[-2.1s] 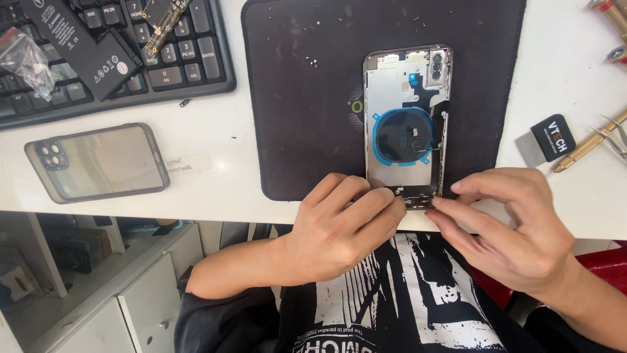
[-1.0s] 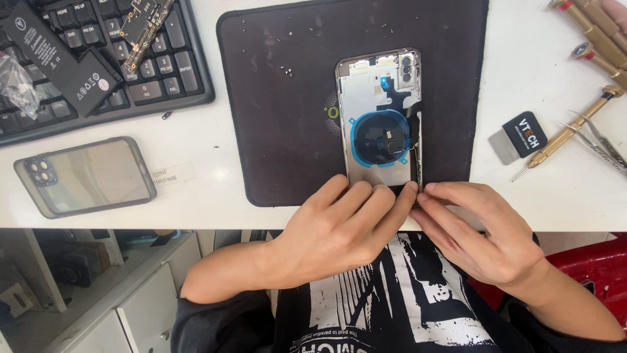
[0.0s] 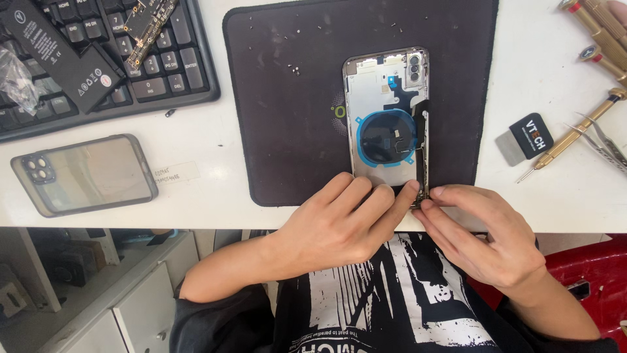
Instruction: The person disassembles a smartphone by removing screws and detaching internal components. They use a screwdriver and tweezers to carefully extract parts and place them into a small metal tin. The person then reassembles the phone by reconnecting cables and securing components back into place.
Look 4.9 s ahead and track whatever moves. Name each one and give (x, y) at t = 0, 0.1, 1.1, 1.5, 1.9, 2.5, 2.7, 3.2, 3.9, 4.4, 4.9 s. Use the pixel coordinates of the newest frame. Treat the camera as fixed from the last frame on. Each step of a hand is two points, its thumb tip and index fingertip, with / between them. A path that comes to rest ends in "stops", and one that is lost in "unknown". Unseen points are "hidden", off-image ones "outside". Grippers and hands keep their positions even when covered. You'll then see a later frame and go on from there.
left hand: (379, 210)/(411, 183) (382, 211)/(412, 185) (379, 213)/(413, 184) (377, 213)/(415, 182) (378, 215)/(412, 189) (380, 214)/(413, 190) (377, 218)/(410, 193) (368, 218)/(365, 199) (363, 224)/(374, 204) (364, 226)/(374, 206) (374, 222)/(378, 197)
right hand: (421, 211)/(428, 200) (423, 210)/(427, 203) (441, 202)/(443, 190) (442, 203)/(445, 190) (439, 201)/(441, 188) (440, 194)/(442, 183) (442, 193)/(444, 181) (403, 219)/(403, 199) (398, 210)/(395, 201) stops

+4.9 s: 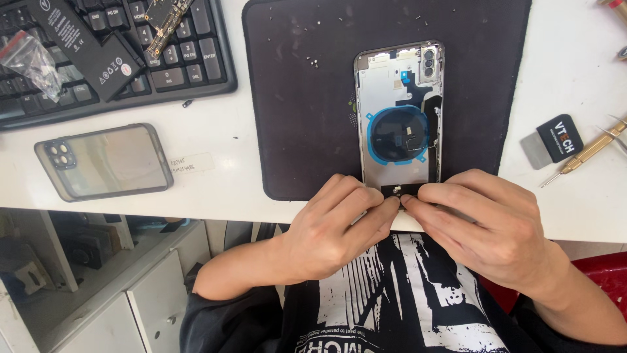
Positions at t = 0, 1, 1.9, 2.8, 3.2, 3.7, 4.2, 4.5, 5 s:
open phone housing with blue-edged charging coil: (400, 126) (411, 131) (431, 137) (431, 137) (428, 147) (426, 162) stops
slim gold precision screwdriver: (592, 149) (592, 149) (592, 149) (592, 149) (592, 149) (594, 143) (572, 26) outside outside
curved metal tweezers: (618, 140) (618, 140) (618, 140) (618, 140) outside outside outside stops
left hand: (390, 224)/(395, 200) (363, 226)/(378, 203) (384, 221)/(376, 196) (375, 198)/(356, 163) (366, 201)/(351, 163) (362, 204)/(348, 161) stops
right hand: (415, 215)/(412, 203) (393, 218)/(394, 203) (433, 213)/(425, 191) outside outside outside (602, 35)/(588, 40) outside outside

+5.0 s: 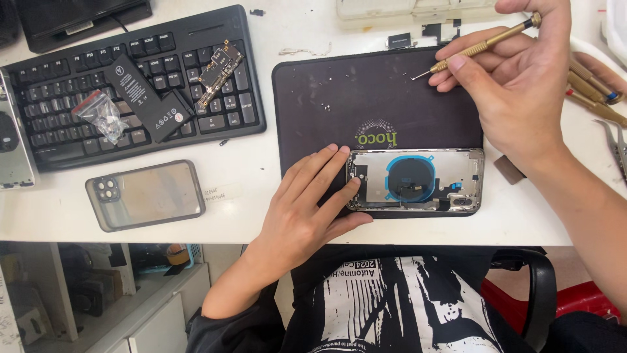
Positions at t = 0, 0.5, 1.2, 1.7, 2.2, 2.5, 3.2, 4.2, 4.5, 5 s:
slim gold precision screwdriver: (477, 48) (474, 72) (477, 73) (473, 81) (406, 173) (395, 173) (395, 171) (457, 131) stops
left hand: (367, 221)/(351, 185) (361, 207)/(353, 182) (359, 205)/(353, 183) (352, 201)/(352, 183) (356, 218)/(354, 181) stops
right hand: (462, 58)/(501, 23) (460, 82)/(497, 27) (458, 81)/(500, 27) (460, 87)/(495, 50) (410, 177)/(405, 160) (394, 181)/(394, 171) (394, 179)/(394, 168) (449, 134)/(444, 121) stops

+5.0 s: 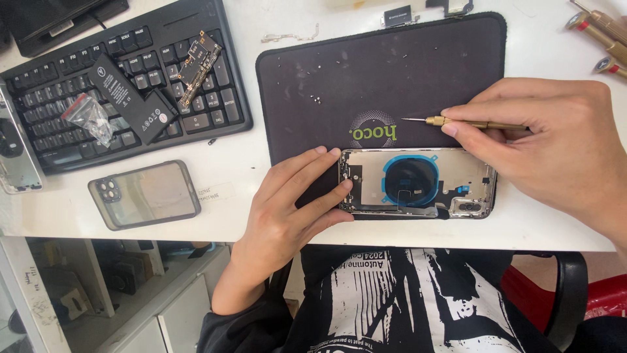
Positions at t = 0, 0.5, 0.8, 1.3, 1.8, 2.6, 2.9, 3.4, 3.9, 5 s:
slim gold precision screwdriver: (466, 123) (465, 124) (465, 125) (455, 142) (397, 179) (393, 177) stops
right hand: (456, 126)/(450, 114) (454, 127)/(448, 115) (452, 129)/(448, 117) (444, 151)/(435, 134) (395, 190)/(393, 174) (389, 190)/(387, 173) (388, 191)/(386, 173) (389, 190)/(383, 171) (386, 190)/(382, 172) (390, 188)/(386, 175)

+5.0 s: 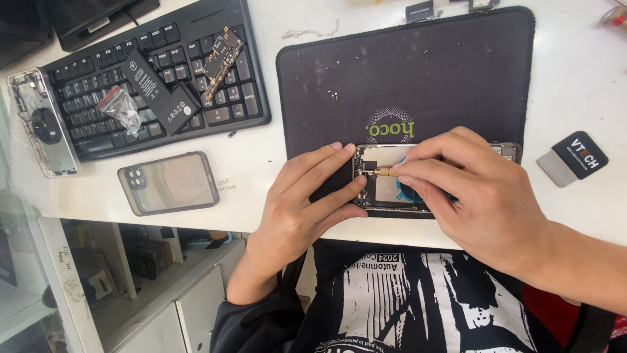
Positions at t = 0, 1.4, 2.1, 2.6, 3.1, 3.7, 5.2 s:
slim gold precision screwdriver: (405, 172) (401, 171) (401, 171) (401, 170) (401, 172) (405, 171) (532, 50)
left hand: (363, 218)/(364, 181) (363, 216)/(363, 181) (364, 216)/(362, 180) (364, 215)/(361, 179) (363, 217)/(360, 182) (364, 216)/(361, 181) (367, 216)/(348, 160)
right hand: (404, 182)/(400, 170) (401, 181)/(389, 161) (401, 176)/(389, 158) (399, 173)/(389, 157) (398, 177)/(390, 161) (398, 174)/(395, 158) (520, 45)/(536, 20)

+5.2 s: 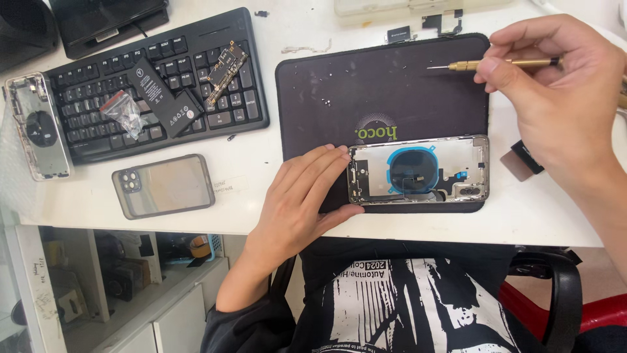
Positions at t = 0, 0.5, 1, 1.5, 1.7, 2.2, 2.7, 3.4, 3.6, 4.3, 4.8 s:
slim gold precision screwdriver: (495, 65) (471, 61) (431, 137) (427, 148) (427, 148) (425, 149) (423, 150) stops
left hand: (361, 210)/(345, 157) (362, 210)/(346, 156) (366, 171)/(356, 149) (364, 163)/(359, 157) (363, 162)/(360, 158) (364, 163)/(360, 159) (367, 166)/(361, 158) stops
right hand: (486, 61)/(496, 42) (462, 62)/(473, 34) (436, 140)/(430, 102) (422, 157)/(411, 123) (421, 156)/(412, 123) (420, 158)/(409, 123) (418, 158)/(409, 125) stops

